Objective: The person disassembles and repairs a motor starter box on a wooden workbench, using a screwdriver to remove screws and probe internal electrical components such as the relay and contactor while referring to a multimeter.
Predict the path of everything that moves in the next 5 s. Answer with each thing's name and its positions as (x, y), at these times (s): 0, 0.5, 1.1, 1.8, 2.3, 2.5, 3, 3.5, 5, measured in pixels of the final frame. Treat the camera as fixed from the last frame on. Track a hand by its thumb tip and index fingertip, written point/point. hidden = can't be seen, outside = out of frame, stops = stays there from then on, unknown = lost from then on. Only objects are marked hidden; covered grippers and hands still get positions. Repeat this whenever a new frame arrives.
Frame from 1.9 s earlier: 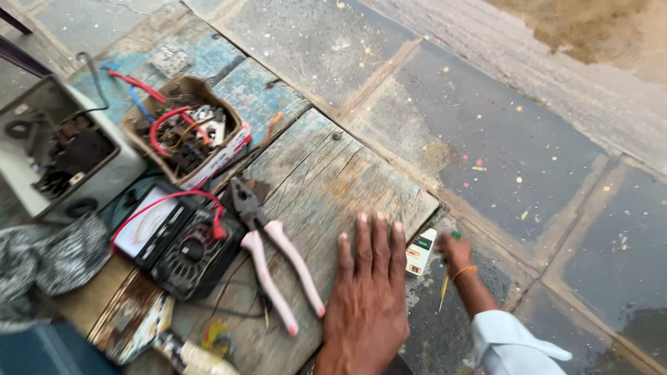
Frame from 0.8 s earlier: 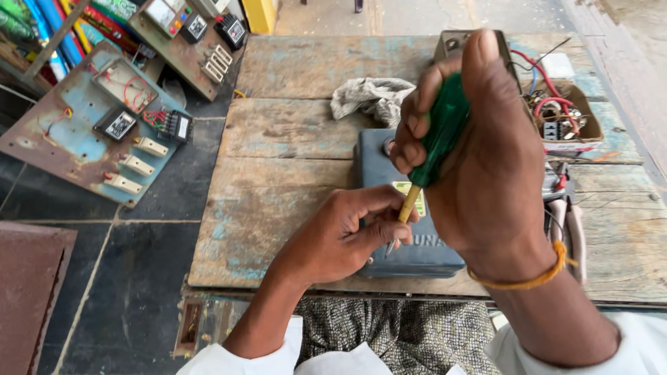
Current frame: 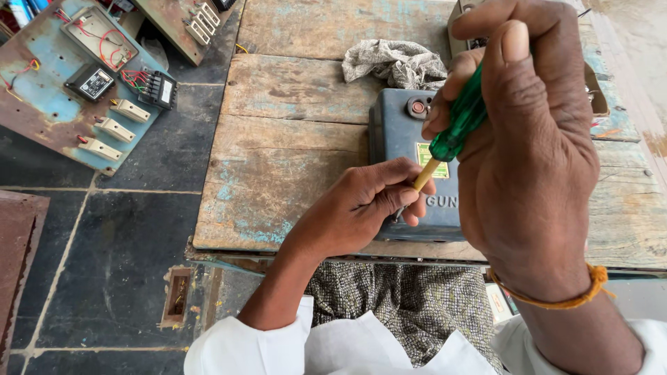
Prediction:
green-handled screwdriver: (448, 143) (373, 175) (279, 185) (230, 208) (125, 192) (145, 208) (110, 254) (33, 265) (57, 249)
left hand: (419, 193)/(430, 192) (377, 202)/(387, 196) (323, 230)/(335, 213) (289, 228)/(286, 217) (257, 233)/(263, 217) (232, 222)/(247, 214) (238, 233)/(243, 228) (229, 241)/(236, 235) (209, 230)/(210, 224)
right hand: (518, 59)/(470, 67) (441, 97)/(382, 104) (277, 99)/(295, 203) (211, 86)/(222, 163) (40, 81)/(137, 199) (84, 79)/(107, 150) outside/(59, 201) outside/(45, 267) outside/(82, 224)

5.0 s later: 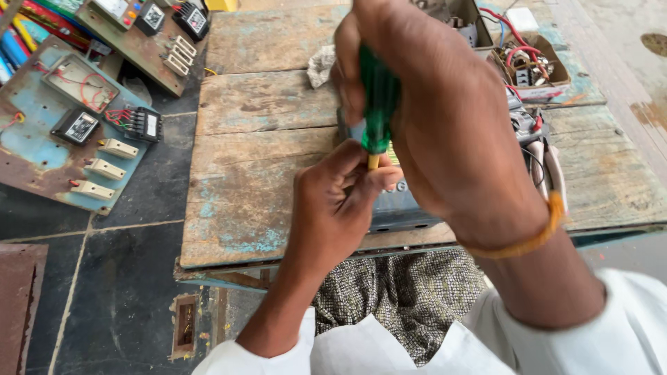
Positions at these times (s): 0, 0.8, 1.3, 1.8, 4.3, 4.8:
green-handled screwdriver: (377, 127) (387, 128) (409, 93) (385, 125) hidden (465, 5)
left hand: (394, 170)/(391, 167) (401, 166)/(401, 166) (397, 175)/(406, 163) (394, 171)/(399, 163) (441, 57)/(444, 56) (441, 58)/(444, 58)
right hand: (407, 8)/(387, 118) (420, 2)/(388, 109) outside/(379, 94) (418, 0)/(360, 72) unknown

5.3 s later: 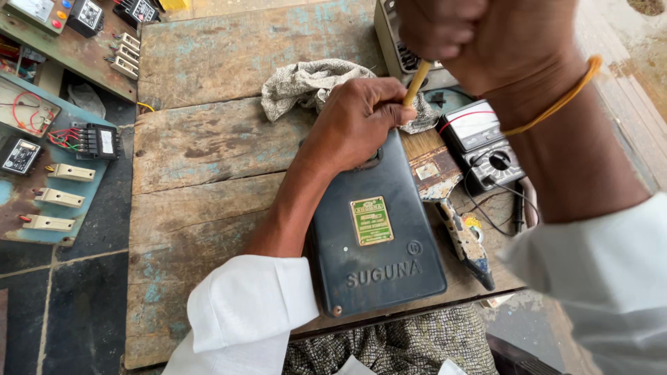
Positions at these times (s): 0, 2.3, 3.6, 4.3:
green-handled screwdriver: (423, 68) hidden (455, 11) (427, 32)
left hand: (414, 109)/(409, 108) (420, 85)/(410, 106) (426, 95)/(420, 109) (417, 92)/(411, 108)

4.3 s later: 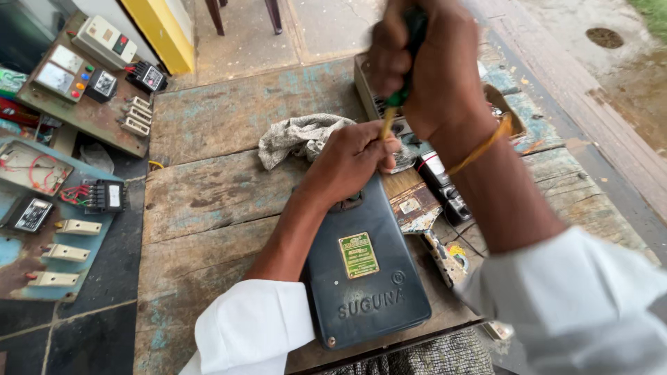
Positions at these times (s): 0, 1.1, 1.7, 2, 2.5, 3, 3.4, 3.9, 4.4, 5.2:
green-handled screwdriver: (395, 100) (399, 90) (383, 94) (391, 87) (388, 88) (399, 82) (403, 91) (409, 90) (383, 165) (380, 174)
left hand: (396, 141)/(392, 153) (402, 141)/(399, 154) (394, 146)/(395, 154) (394, 140)/(395, 145) (397, 135)/(397, 142) (400, 130)/(399, 138) (402, 133)/(397, 136) (396, 148)/(385, 138) (353, 348)/(336, 333) (421, 327)/(327, 251)
right hand: outside/(410, 42) outside/(391, 39) outside/(378, 49) outside/(387, 32) outside/(386, 43) outside/(376, 24) outside/(381, 25) (376, 44)/(384, 70) (372, 180)/(385, 166) (357, 190)/(371, 173)

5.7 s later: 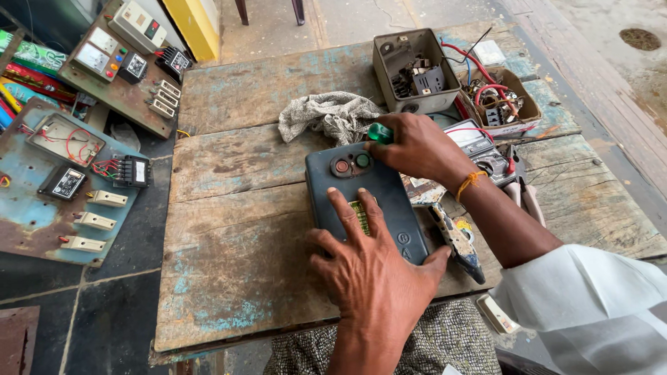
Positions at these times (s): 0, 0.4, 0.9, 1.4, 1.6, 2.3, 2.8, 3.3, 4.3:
green-handled screwdriver: (380, 133) (384, 129) (490, 103) (425, 269) (420, 284) (384, 219) (426, 204) (396, 228) (401, 209)
blue-grey Suguna starter cover: (363, 214) (357, 205) (240, 169) (225, 192) (224, 180) (217, 189) stops
contactor with metal mounting plate: hidden hidden (357, 190) (357, 190) (357, 190) (357, 186) (350, 180) (321, 167) (301, 179)
black relay block: hidden hidden (371, 248) (371, 248) (371, 248) (371, 248) (371, 248) (356, 237) (377, 198)
left hand: (446, 256)/(357, 188) (429, 249)/(358, 170) (242, 202)/(208, 146) (264, 216)/(222, 170) (265, 198)/(226, 161) (348, 206)/(351, 168) (343, 197)/(341, 164) (298, 190)/(279, 156) (277, 197)/(276, 166)
right hand: (366, 147)/(378, 134) (369, 142)/(379, 132) (448, 115)/(448, 100) (394, 279)/(404, 239) (392, 302)/(402, 254) (366, 226)/(370, 193) (393, 206)/(400, 174) (372, 241)/(374, 200) (377, 237)/(378, 162)

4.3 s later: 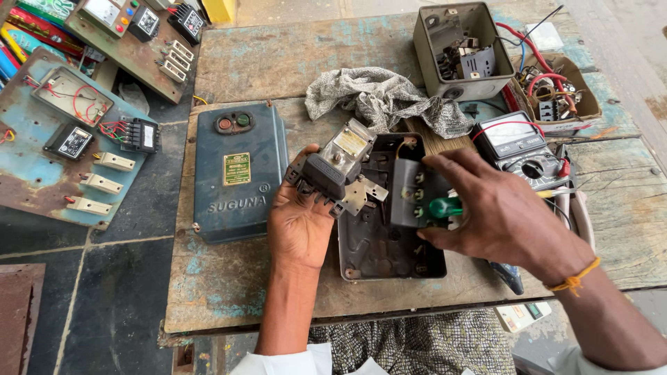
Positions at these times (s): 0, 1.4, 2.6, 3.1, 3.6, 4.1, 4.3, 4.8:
green-handled screwdriver: (448, 208) (411, 193) (413, 186) (416, 195) (472, 158) (421, 175) (406, 187) (451, 154)
contactor with metal mounting plate: (338, 167) (328, 167) (334, 180) (333, 183) (327, 184) (327, 187) (327, 187) (339, 188)
black relay block: (419, 194) (388, 187) (386, 181) (389, 190) (433, 152) (408, 178) (396, 189) (416, 205)
left hand: (313, 185)/(311, 151) (299, 191)/(299, 162) (305, 206)/(316, 170) (305, 203)/(315, 174) (297, 208)/(311, 161) (292, 197)/(303, 163) (294, 200)/(303, 162) (302, 202)/(316, 164)
right hand: (419, 237)/(424, 154) (399, 224)/(400, 147) (394, 213)/(398, 145) (399, 219)/(390, 147) (440, 189)/(451, 105) (424, 203)/(403, 134) (428, 196)/(388, 147) (421, 181)/(410, 129)

